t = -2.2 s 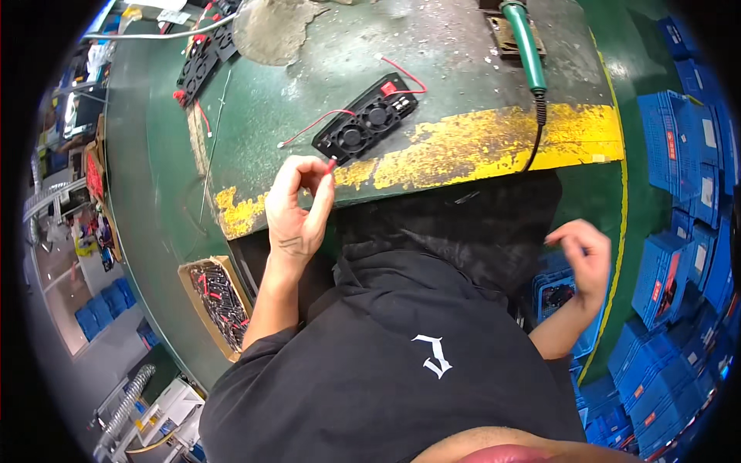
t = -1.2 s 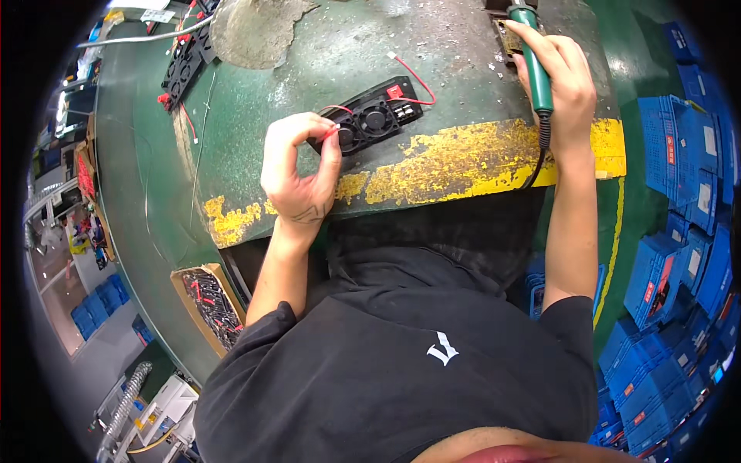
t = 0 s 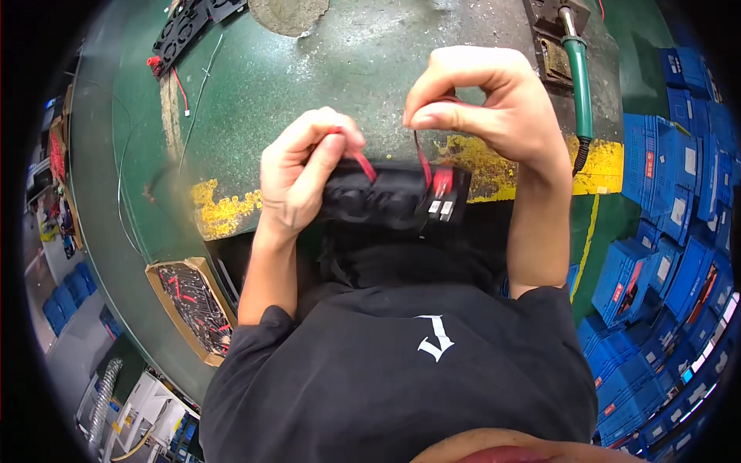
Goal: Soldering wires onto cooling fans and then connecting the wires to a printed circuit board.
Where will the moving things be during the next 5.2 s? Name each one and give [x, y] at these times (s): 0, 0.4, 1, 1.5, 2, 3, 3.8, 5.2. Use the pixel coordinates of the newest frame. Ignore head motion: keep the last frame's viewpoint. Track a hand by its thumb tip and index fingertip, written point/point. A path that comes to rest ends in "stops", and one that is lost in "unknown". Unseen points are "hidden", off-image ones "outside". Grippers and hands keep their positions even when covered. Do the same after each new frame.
black dual-fan panel: [382, 194] [378, 132] [428, 121] stops
green-handled soldering iron: [573, 45] [573, 45] [573, 45] [573, 45] [589, 55] [596, 228] [550, 225] [543, 225]
short thick red wire: [339, 132] [309, 77] [334, 87] [403, 152] [435, 141] [437, 122] [440, 123] [434, 124]
left hand: [341, 136]/[355, 136] [312, 82]/[328, 79] [328, 93]/[335, 82] [399, 160]/[410, 146] [425, 153]/[428, 139] [421, 126]/[431, 117] [425, 132]/[431, 121] [408, 135]/[421, 122]
right hand: [418, 120]/[419, 112] [397, 167]/[395, 170] [424, 212]/[448, 180] [629, 152]/[642, 136] [596, 98]/[598, 71] [623, 280]/[614, 247] [589, 275]/[579, 252] [583, 268]/[572, 251]

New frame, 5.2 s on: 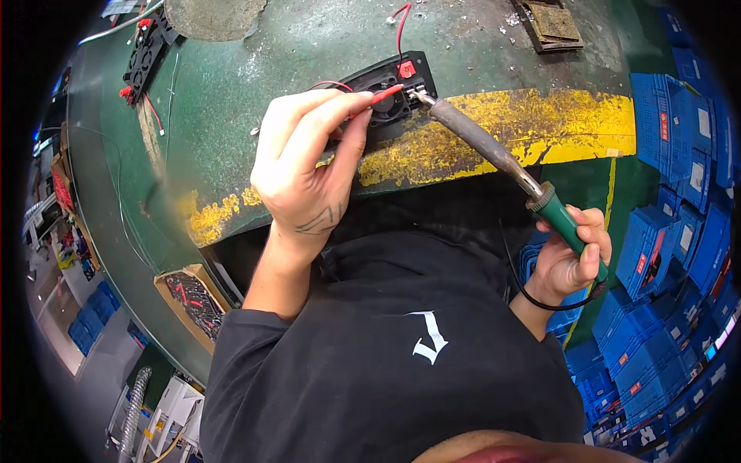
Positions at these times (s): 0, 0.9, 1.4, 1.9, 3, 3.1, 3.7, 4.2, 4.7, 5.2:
green-handled soldering iron: [542, 199] [539, 194] [535, 193] [553, 173] [559, 186] stops
short thick red wire: [383, 95] [398, 109] [398, 110] [397, 120] [400, 123] [401, 126] [406, 112] [409, 112] [400, 116] [408, 114]
left hand: [358, 113]/[363, 96] [380, 129]/[379, 114] [388, 129]/[382, 114] [375, 127]/[366, 118] [383, 135]/[384, 118] [387, 142]/[386, 125] [397, 131]/[391, 115] [392, 127]/[393, 112] [380, 132]/[378, 114] [390, 131]/[389, 114]
right hand: [594, 249]/[580, 228] [592, 240]/[577, 221] [584, 241]/[570, 220] [612, 215]/[590, 178] [617, 233]/[596, 199] stops

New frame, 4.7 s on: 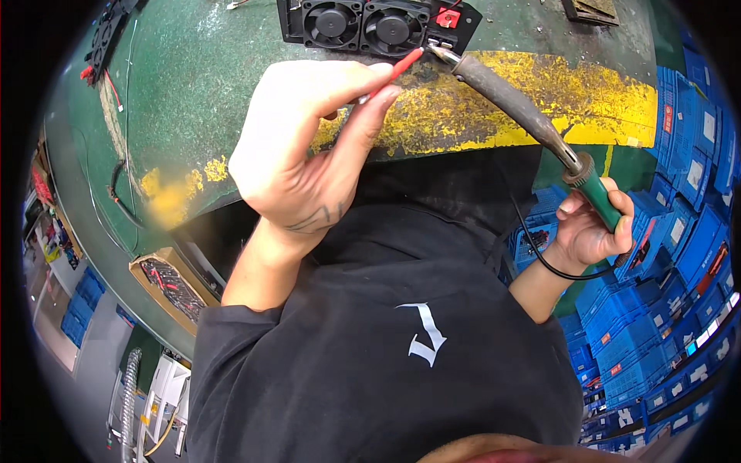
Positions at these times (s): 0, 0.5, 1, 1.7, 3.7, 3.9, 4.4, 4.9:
short thick red wire: [401, 67] [411, 66] [418, 61] [425, 60] [412, 72] [410, 71] [412, 69] [424, 61]
left hand: [371, 87]/[370, 64] [384, 87]/[385, 65] [405, 86]/[402, 65] [413, 85]/[412, 72] [395, 90]/[395, 74] [394, 91]/[392, 74] [396, 88]/[396, 72] [411, 84]/[406, 68]
right hand: [632, 226]/[614, 189] [633, 227]/[616, 188] [635, 224]/[617, 186] [634, 228]/[622, 191] [631, 250]/[616, 209] [631, 250]/[615, 209] [632, 247]/[616, 207] [633, 243]/[619, 203]

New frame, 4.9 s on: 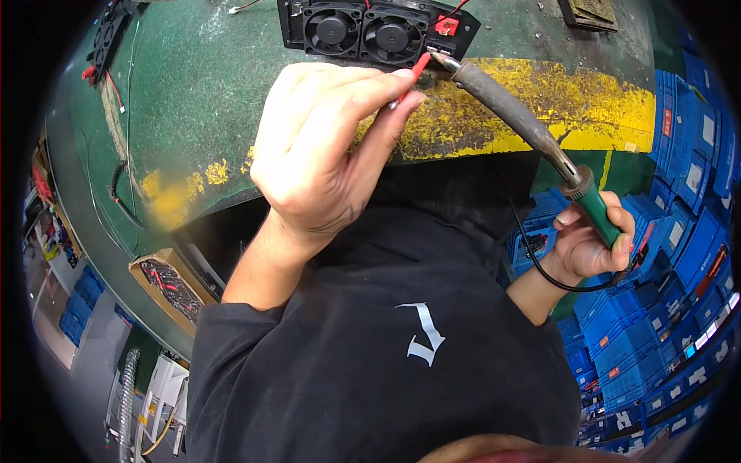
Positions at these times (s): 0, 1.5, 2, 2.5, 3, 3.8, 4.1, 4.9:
green-handled soldering iron: [578, 183] [575, 182] [579, 186] [587, 182] [585, 171] [582, 169] [580, 169] [586, 166]
short thick red wire: [417, 71] [416, 72] [418, 71] [418, 69] [415, 70] [416, 69] [414, 70] [423, 47]
left hand: [405, 93]/[399, 79] [406, 93]/[401, 82] [409, 92]/[404, 83] [404, 90]/[402, 78] [398, 95]/[400, 83] [398, 94]/[398, 78] [401, 96]/[402, 78] [431, 70]/[446, 45]
right hand: [628, 244]/[613, 205] [628, 245]/[612, 205] [625, 246]/[613, 209] [629, 243]/[617, 206] [625, 225]/[615, 193] stops

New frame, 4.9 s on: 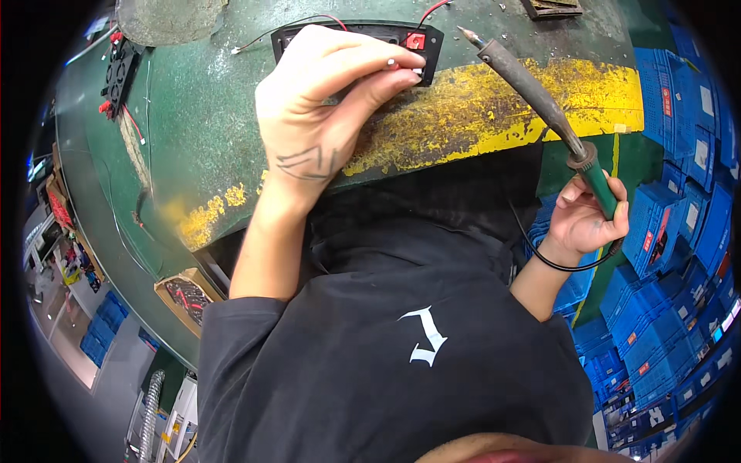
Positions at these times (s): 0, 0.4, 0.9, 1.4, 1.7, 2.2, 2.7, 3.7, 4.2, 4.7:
green-handled soldering iron: [582, 157] [583, 157] [589, 164] [589, 164] [587, 161] [586, 163] [588, 161] [586, 163] [591, 166] [604, 170]
short thick red wire: [399, 66] [412, 68] [429, 70] [431, 72] [418, 66] [415, 78] [411, 82] [405, 77] [412, 72] [412, 72]
left hand: [411, 85]/[417, 61] [415, 78]/[423, 45] [430, 82]/[424, 77] [429, 88]/[422, 73] [420, 75]/[415, 59] [426, 75]/[417, 73] [420, 79]/[412, 75] [419, 70]/[407, 63] [396, 51]/[392, 28] outside
right hand: [629, 211]/[614, 175] [628, 212]/[614, 176] [630, 220]/[618, 186] [632, 217]/[618, 183] [631, 214]/[616, 181] [630, 215]/[615, 182] [631, 214]/[617, 180] [631, 217]/[616, 183] [631, 220]/[618, 187] [637, 228]/[625, 192]

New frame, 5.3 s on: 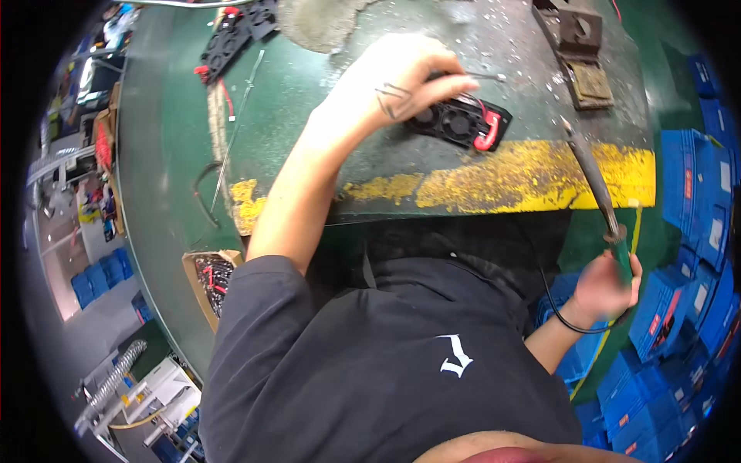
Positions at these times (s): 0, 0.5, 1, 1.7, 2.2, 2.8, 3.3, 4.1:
black dual-fan panel: [443, 118] [437, 117] [431, 100] [399, 92] [409, 96] stops
green-handled soldering iron: [615, 236] [611, 233] [609, 235] [609, 221] [615, 207] [609, 184] [600, 162] [600, 158]
short thick red wire: [489, 138] [485, 136] [483, 120] [451, 92] stops
thin silver solder wire: [241, 113] [241, 113] [241, 113] [241, 113] [241, 113] [225, 79] [406, 70] [417, 72]
left hand: [464, 85]/[453, 73] [425, 131]/[456, 88] [421, 126]/[438, 65] [408, 120]/[408, 59] [245, 118]/[236, 108] [225, 91]/[223, 88] [371, 90]/[389, 60] [377, 103]/[397, 64]
right hand: [638, 283]/[632, 253] [637, 281]/[628, 249] [636, 283]/[628, 251] [642, 271]/[631, 239] [644, 254]/[634, 223] [654, 226]/[636, 192] [655, 194]/[631, 163] [654, 180]/[628, 154]

